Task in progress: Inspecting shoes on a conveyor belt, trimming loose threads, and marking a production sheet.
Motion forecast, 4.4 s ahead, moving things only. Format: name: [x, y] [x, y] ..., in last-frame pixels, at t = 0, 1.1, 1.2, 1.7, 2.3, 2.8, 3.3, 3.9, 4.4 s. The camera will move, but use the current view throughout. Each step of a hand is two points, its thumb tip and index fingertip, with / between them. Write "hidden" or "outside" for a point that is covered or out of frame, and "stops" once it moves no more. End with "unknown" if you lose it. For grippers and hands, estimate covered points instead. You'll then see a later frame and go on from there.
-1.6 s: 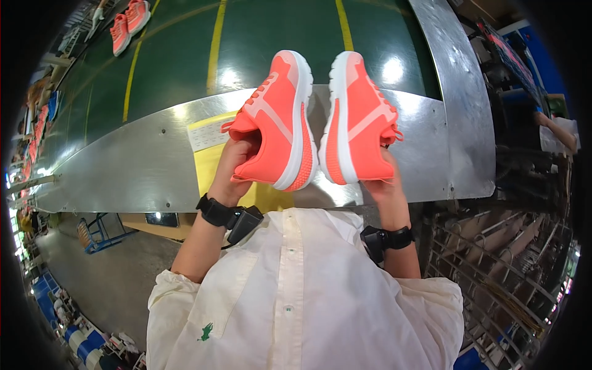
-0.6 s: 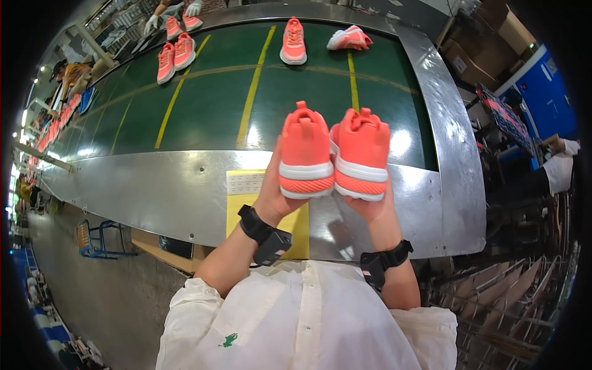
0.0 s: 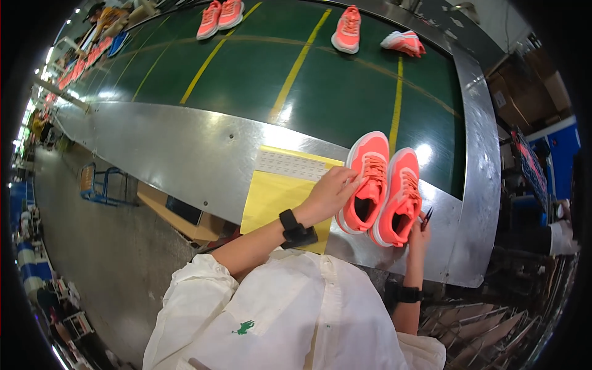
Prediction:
yellow sheet with white labels: [287, 197] [271, 201] [268, 199] [285, 209] [298, 191] [288, 181] stops
small white sticker: hidden hidden hidden [321, 157] [393, 200] [371, 209] hidden hidden hidden
left hand: [352, 181]/[350, 170] [287, 149]/[287, 142] [292, 146]/[289, 138] [310, 157]/[309, 155] [302, 147]/[299, 139] [362, 206]/[373, 171] [372, 181]/[377, 143] [351, 203]/[346, 163] [343, 206]/[340, 167]
right hand: [415, 217]/[414, 212] [318, 151]/[315, 135] [321, 150]/[317, 137] [331, 158]/[332, 159] [394, 198]/[399, 196] [374, 208]/[376, 207] [361, 206]/[361, 206] unknown

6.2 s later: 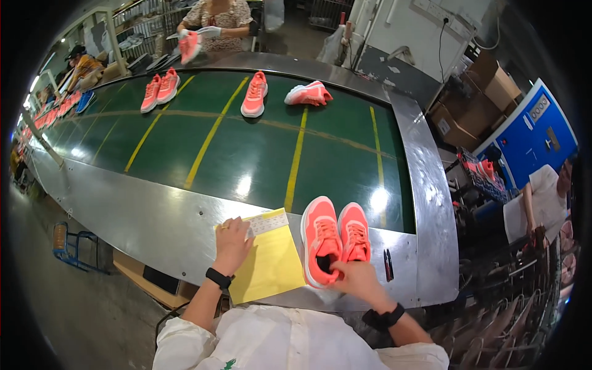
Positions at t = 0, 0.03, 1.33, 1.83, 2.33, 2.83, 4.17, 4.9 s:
coral sneaker, left foot: [321, 240] [323, 239] [360, 122] [360, 122] [360, 122] [360, 122] [360, 122] hidden
coral sneaker, right foot: [354, 239] [355, 238] [340, 118] [340, 118] [340, 118] [340, 118] [340, 118] hidden
coral sneaker, left foot: hidden hidden [476, 166] [476, 166] [476, 166] [366, 193] [321, 239] [326, 246]
coral sneaker, right foot: hidden hidden [486, 178] [486, 178] [486, 178] [386, 193] [353, 238] [362, 243]
yellow sheet with white labels: [262, 256] [262, 256] [292, 267] [317, 275] [299, 270] [289, 265] [278, 254] [278, 254]
left hand: [253, 240]/[250, 227] [248, 240]/[245, 226] [274, 243]/[273, 236] [304, 242]/[304, 235] [280, 235]/[278, 233] [268, 234]/[267, 223] [315, 254]/[306, 234] [324, 286]/[307, 249]
right hand: [332, 281]/[338, 264] [331, 275]/[338, 260] [306, 216]/[305, 204] [321, 245]/[323, 237] [392, 234]/[399, 225] [386, 219]/[396, 207] [383, 265]/[384, 263] [356, 283]/[369, 261]

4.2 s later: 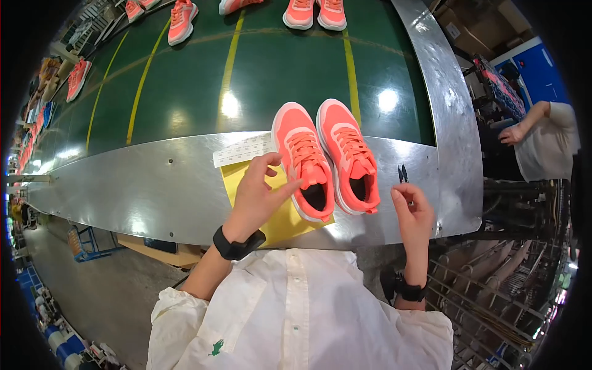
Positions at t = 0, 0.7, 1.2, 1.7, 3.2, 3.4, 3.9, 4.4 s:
coral sneaker, left foot: [302, 161] [313, 169] [308, 172] [309, 169] [309, 172] [310, 174] [308, 176] [304, 174]
coral sneaker, right foot: [348, 155] [361, 163] [356, 163] [349, 157] stops
black and red thread snips: [403, 178] [403, 178] [403, 178] [405, 185] [317, 170] [327, 165] [337, 171] [388, 162]
left hand: [297, 184]/[282, 157] [314, 224]/[289, 176] [310, 225]/[288, 177] [309, 209]/[295, 168] [311, 203]/[308, 187] [309, 204]/[307, 187] [308, 204]/[307, 188] [304, 202]/[302, 183]
right hand: [393, 193]/[395, 189] [359, 214]/[376, 183] [361, 212]/[374, 184] [407, 190]/[418, 180] [322, 180]/[325, 173] [328, 178]/[331, 170] [340, 184]/[342, 175] [381, 170]/[385, 165]

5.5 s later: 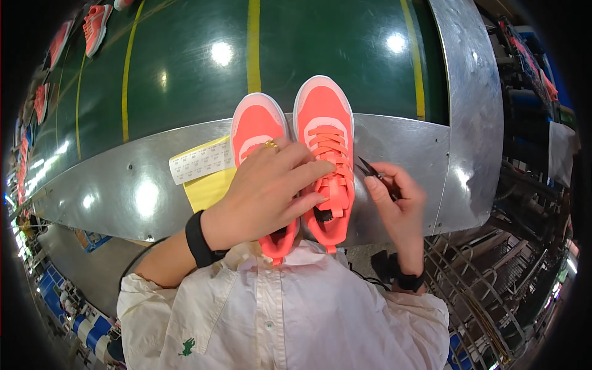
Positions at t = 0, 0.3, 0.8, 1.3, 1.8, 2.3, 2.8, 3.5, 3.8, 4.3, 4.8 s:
coral sneaker, left foot: [262, 157] [262, 157] [262, 157] [262, 157] [262, 157] [262, 157] [262, 157] [271, 166] [259, 149] [276, 171] [272, 171]
coral sneaker, right foot: [325, 159] [325, 158] [328, 158] [324, 160] [323, 164] [329, 159] [326, 162] [328, 142] [337, 132] [344, 145] [336, 160]
yellow sheet with white labels: [207, 173] [207, 173] [207, 173] [207, 173] [207, 173] [207, 173] [207, 173] [207, 173] [207, 173] [207, 173] [247, 191]
black and red thread snips: [377, 177] [368, 179] [343, 168] [397, 163] [395, 192] [362, 186] [338, 180] [351, 283] stops
left hand: [316, 196]/[326, 168] [317, 198]/[334, 173] [324, 196]/[336, 176] [322, 197]/[330, 178] [318, 190]/[326, 158] [317, 190]/[337, 174] [316, 192]/[335, 174] [246, 179]/[255, 173] [224, 156]/[252, 154] [237, 186]/[234, 176] [211, 158]/[205, 148]
right hand: [369, 179]/[373, 167] [362, 182]/[372, 169] [360, 176]/[370, 169] [394, 170]/[403, 162] [389, 183]/[401, 171] [374, 171]/[377, 153] [363, 168]/[370, 160] [361, 175]/[352, 161] [370, 162]/[352, 149] [384, 186]/[383, 173] [304, 222]/[306, 210]

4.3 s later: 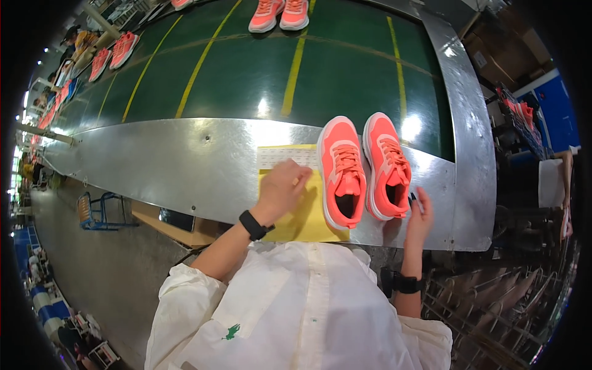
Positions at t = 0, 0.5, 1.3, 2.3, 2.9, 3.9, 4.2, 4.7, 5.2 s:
coral sneaker, left foot: [342, 172] [349, 162] [329, 140] [329, 140] [329, 140] [344, 140] [344, 139] [346, 136] [345, 144]
yellow sheet with white labels: [298, 194] [307, 193] [244, 182] [271, 200] [286, 191] [274, 183] stops
small white sticker: hidden hidden hidden [282, 143] [363, 165] hidden hidden hidden hidden
left hand: [309, 179]/[307, 172] [285, 158]/[281, 151] [225, 133]/[226, 120] [278, 143]/[277, 146] [271, 144]/[271, 143] [355, 158]/[355, 123] [347, 169]/[335, 129] [342, 176]/[332, 138] [344, 175]/[335, 136]
right hand: [413, 196]/[412, 188] [359, 212]/[365, 198] [280, 144]/[280, 127] [290, 145]/[291, 142] [365, 164]/[368, 163] [357, 172]/[361, 174] [355, 175]/[361, 175] [352, 177]/[358, 179] [351, 176]/[359, 175]

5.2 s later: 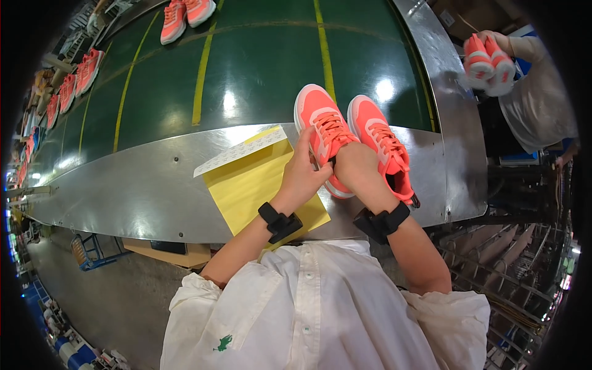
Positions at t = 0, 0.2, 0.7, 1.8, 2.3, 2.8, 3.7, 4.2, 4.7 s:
coral sneaker, left foot: [325, 137] [325, 144] [330, 143] outside [309, 7] stops
coral sneaker, right foot: [381, 148] [381, 148] [378, 149] outside [274, 11] [274, 11] [274, 11] [274, 11] hidden
coral sneaker, left foot: [477, 61] [477, 61] [477, 61] [477, 61] [477, 61] [357, 87] [275, 152] [283, 147] [287, 150]
coral sneaker, right foot: [500, 67] [500, 67] [500, 67] [500, 67] [500, 67] [380, 72] [335, 158] [339, 160] [340, 162]
yellow sheet with white labels: [257, 188] [257, 188] [264, 192] [268, 179] [268, 170] [268, 184] [232, 169] stops
left hand: [328, 165]/[311, 125] [325, 159]/[309, 121] [245, 183]/[246, 164] [272, 186]/[268, 168] [270, 176]/[265, 160] [259, 175]/[256, 155] [293, 188]/[270, 143] [294, 192]/[264, 157] [293, 201]/[269, 163]
right hand: [335, 163]/[343, 161] [368, 159]/[369, 148] [350, 209]/[356, 166] outside [385, 85]/[392, 69] [375, 96]/[384, 90] [353, 197]/[370, 150] [351, 197]/[361, 167] [350, 203]/[361, 174]

